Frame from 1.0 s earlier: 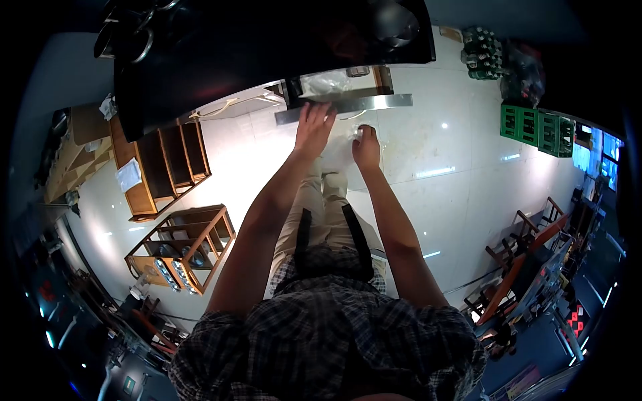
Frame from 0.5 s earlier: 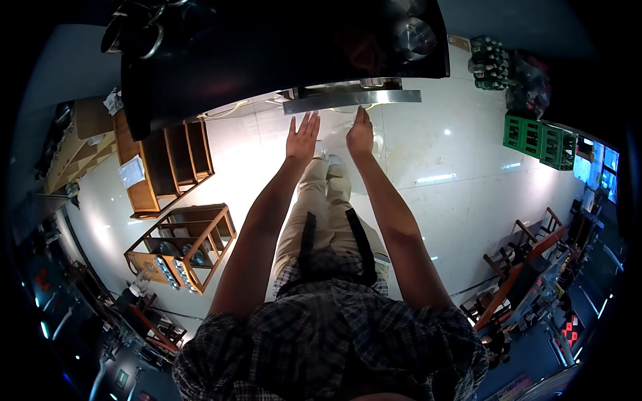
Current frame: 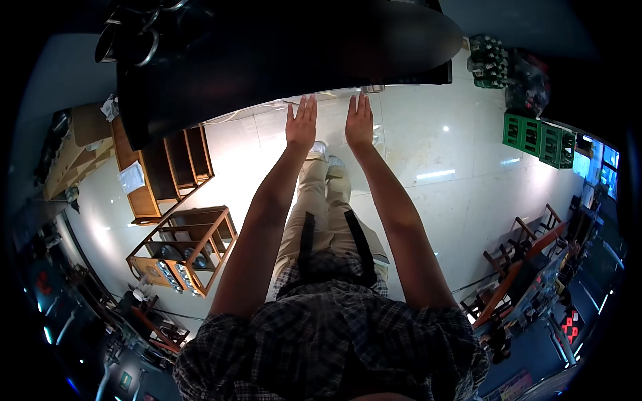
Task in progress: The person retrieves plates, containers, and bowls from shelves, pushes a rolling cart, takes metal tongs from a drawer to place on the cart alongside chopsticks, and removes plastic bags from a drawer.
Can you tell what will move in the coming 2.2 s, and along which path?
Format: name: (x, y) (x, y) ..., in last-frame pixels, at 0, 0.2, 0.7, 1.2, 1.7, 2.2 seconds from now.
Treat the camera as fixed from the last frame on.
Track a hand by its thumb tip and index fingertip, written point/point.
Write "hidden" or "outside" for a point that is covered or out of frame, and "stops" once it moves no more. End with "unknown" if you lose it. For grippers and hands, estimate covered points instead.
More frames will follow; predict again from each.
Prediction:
clear plastic bag: (340, 143) (342, 149) (308, 190) (266, 251) (234, 299) (215, 329)
left hand: (309, 122)/(315, 101) (308, 119)/(314, 97) (311, 166)/(302, 133) (248, 228)/(247, 225) (217, 300)/(214, 297) (205, 329)/(204, 327)
right hand: (353, 114)/(354, 96) (357, 122)/(357, 102) (321, 168)/(305, 158) (253, 229)/(239, 224) (215, 293)/(213, 290) (202, 324)/(199, 323)

